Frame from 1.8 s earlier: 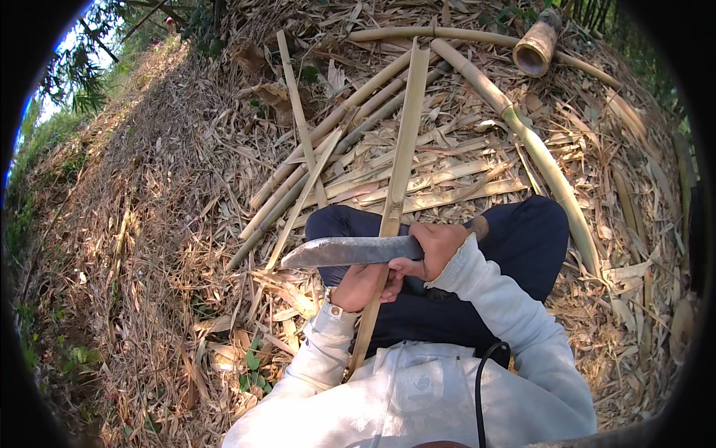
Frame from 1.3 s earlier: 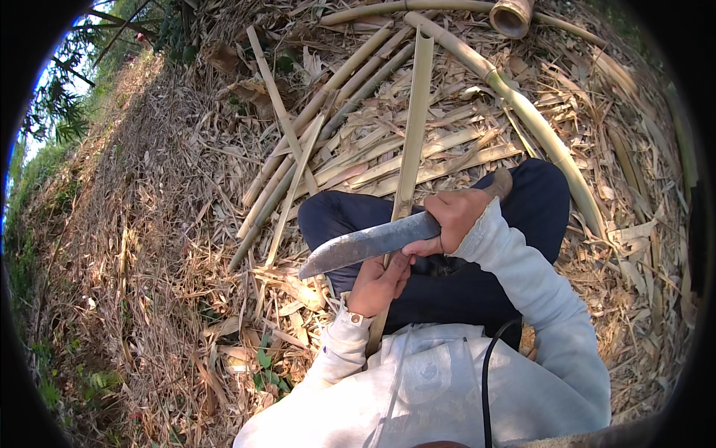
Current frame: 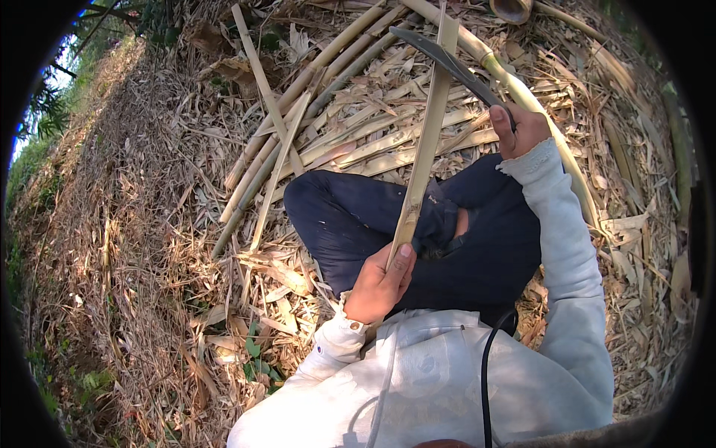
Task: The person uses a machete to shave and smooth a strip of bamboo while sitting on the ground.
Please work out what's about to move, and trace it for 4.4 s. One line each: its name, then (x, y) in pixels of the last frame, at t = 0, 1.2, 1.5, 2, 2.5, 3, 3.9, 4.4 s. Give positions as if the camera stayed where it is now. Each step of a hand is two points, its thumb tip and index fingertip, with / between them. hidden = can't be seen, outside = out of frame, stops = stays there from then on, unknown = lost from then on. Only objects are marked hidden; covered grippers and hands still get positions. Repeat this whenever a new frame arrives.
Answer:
machete: (470, 81) (396, 169) (403, 135) (469, 16) (387, 198) (420, 136) (447, 39) (375, 174)
split bamboo strip: (420, 179) (420, 151) (420, 172) (430, 165) (387, 165) (395, 178) (397, 172) (364, 193)
left hand: (404, 244)/(408, 269) (402, 247)/(405, 273) (407, 248)/(407, 273) (408, 254)/(411, 280) (374, 235)/(395, 247) (381, 241)/(398, 256) (379, 247)/(397, 268) (355, 224)/(377, 248)
right hand: (471, 123)/(499, 136) (423, 169)/(458, 152) (437, 140)/(472, 131) (486, 41)/(509, 81) (403, 217)/(437, 190) (426, 173)/(459, 148) (463, 61)/(485, 82) (391, 192)/(414, 173)

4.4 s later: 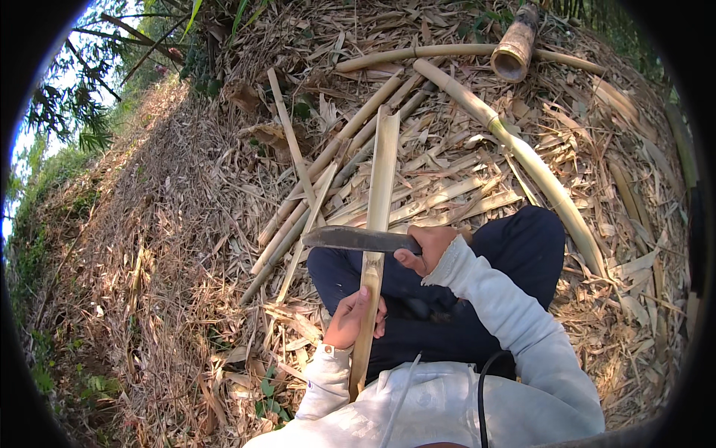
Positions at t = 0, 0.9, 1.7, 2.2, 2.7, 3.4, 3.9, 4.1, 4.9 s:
machete: (383, 242) (415, 222) (440, 203) (436, 230) (487, 157) (448, 150) (455, 115) (444, 99) (392, 264)
split bamboo strip: (373, 258) (408, 254) (434, 254) (422, 260) (420, 246) (409, 225) (405, 214) (403, 208) (405, 237)
left hand: (363, 284)/(382, 306) (392, 286)/(405, 297) (409, 289)/(425, 311) (399, 285)/(413, 312) (394, 282)/(405, 318) (379, 221)/(421, 250) (366, 344)/(390, 349) (369, 315)/(375, 340) (400, 279)/(397, 285)
right hand: (394, 258)/(418, 241) (417, 275)/(451, 250) (449, 234)/(485, 219) (446, 223)/(478, 198) (474, 166)/(494, 180) (420, 163)/(433, 189) (424, 114)/(433, 148) (423, 128)/(432, 156) (397, 281)/(434, 263)

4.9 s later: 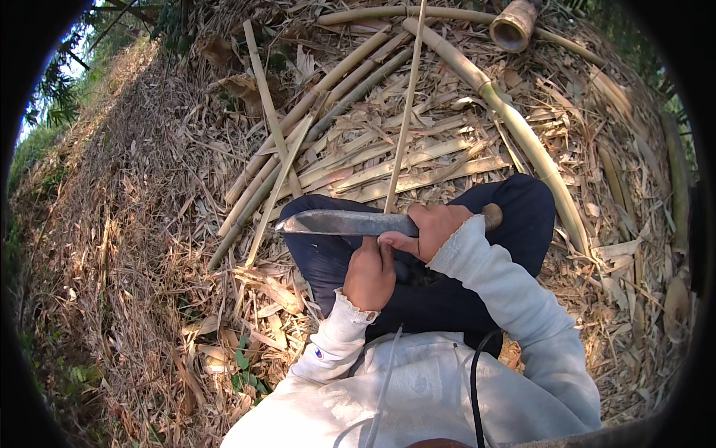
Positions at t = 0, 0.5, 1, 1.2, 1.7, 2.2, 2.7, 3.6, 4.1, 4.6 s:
machete: (378, 225) (383, 236) (396, 223) (398, 191) (382, 218) (420, 151) (371, 216) (409, 193) (348, 123) (427, 245)
split bamboo strip: (392, 196) (406, 202) (411, 197) (402, 213) (399, 199) (395, 214) (366, 193) (386, 186) (292, 183) hidden
left hand: (386, 242)/(382, 248) (396, 250)/(390, 256) (392, 282)/(383, 287) (384, 298)/(375, 301) (379, 310)/(368, 314) (378, 314)/(367, 318) (354, 242)/(365, 264) (365, 173)/(375, 176) (285, 347)/(224, 312) unknown
right hand: (384, 244)/(422, 225) (390, 250)/(425, 226) (406, 221)/(442, 212) (406, 203)/(439, 201) (400, 213)/(438, 207) (428, 160)/(460, 173) (376, 229)/(410, 233) (383, 252)/(410, 254) (304, 150)/(323, 195) (406, 271)/(397, 256)

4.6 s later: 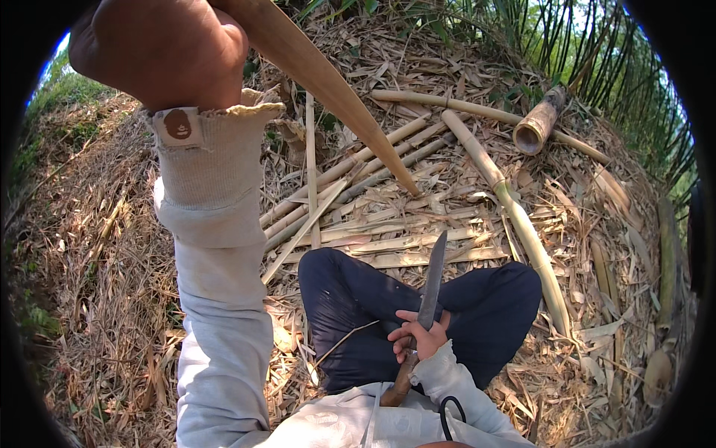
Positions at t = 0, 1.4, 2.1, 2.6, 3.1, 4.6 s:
machete: (427, 308) (303, 194) (307, 241) (286, 319) (330, 270) (395, 232)
split bamboo strip: hidden (378, 174) (360, 230) (353, 251) (353, 249) (369, 248)
right hand: (407, 326)/(400, 314) (362, 272)/(365, 249) (367, 318)/(364, 274) (374, 327)/(374, 308) (385, 320)/(381, 292) (410, 278)/(415, 273)

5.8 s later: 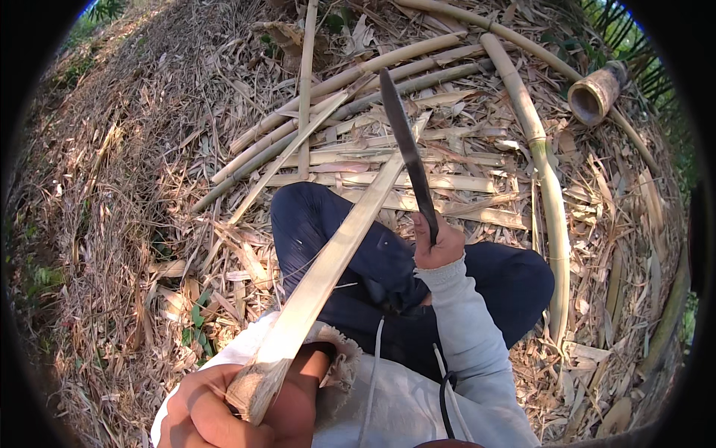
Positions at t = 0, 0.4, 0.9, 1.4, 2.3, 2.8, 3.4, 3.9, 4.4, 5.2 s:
machete: (416, 174) (408, 166) (369, 187) (418, 162) (400, 135) (436, 150) (305, 251) (365, 238) (302, 287) (349, 199)
split bamboo strip: (352, 230) (374, 215) (380, 224) (362, 228) (296, 190) (304, 166) (283, 241) (339, 297) (316, 253) (321, 230)
left hand: outside outside outside outside (71, 380)/(115, 376) (51, 331)/(92, 345) outside/(155, 421) outside outside/(203, 442) outside/(181, 427)
right hand: (411, 222)/(415, 224) (407, 215)/(413, 218) (406, 216)/(413, 216) (416, 192)/(419, 203) (413, 163)/(419, 169) (430, 162)/(434, 173) (347, 313)/(363, 282) (396, 311)/(401, 306) (367, 300)/(378, 288) (393, 211)/(404, 210)

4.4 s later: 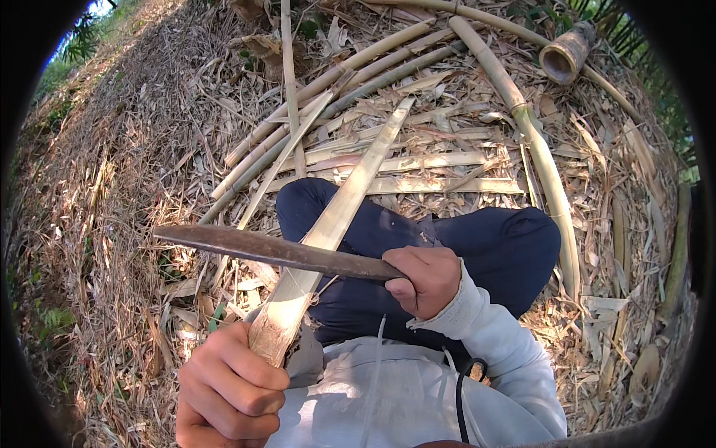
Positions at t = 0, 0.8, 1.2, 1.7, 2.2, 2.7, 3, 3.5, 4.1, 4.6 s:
machete: (324, 261) (357, 177) (391, 148) (423, 124) (391, 134) (428, 136) (443, 132) (475, 111) (411, 125) hidden
split bamboo strip: (345, 204) (344, 187) (333, 168) (339, 159) (323, 159) (253, 164) (232, 66) outside hidden hidden
left hand: outside/(238, 428) (209, 445)/(212, 410) (162, 412)/(176, 382) (147, 410)/(162, 379) (124, 378)/(153, 364) unknown
right hand: (391, 263)/(398, 254) (401, 183)/(410, 182) (416, 158)/(425, 164) (429, 137)/(439, 148) (413, 145)/(423, 151) (433, 148)/(443, 161) (444, 147)/(451, 157) (469, 132)/(472, 144) (416, 173)/(400, 175) unknown

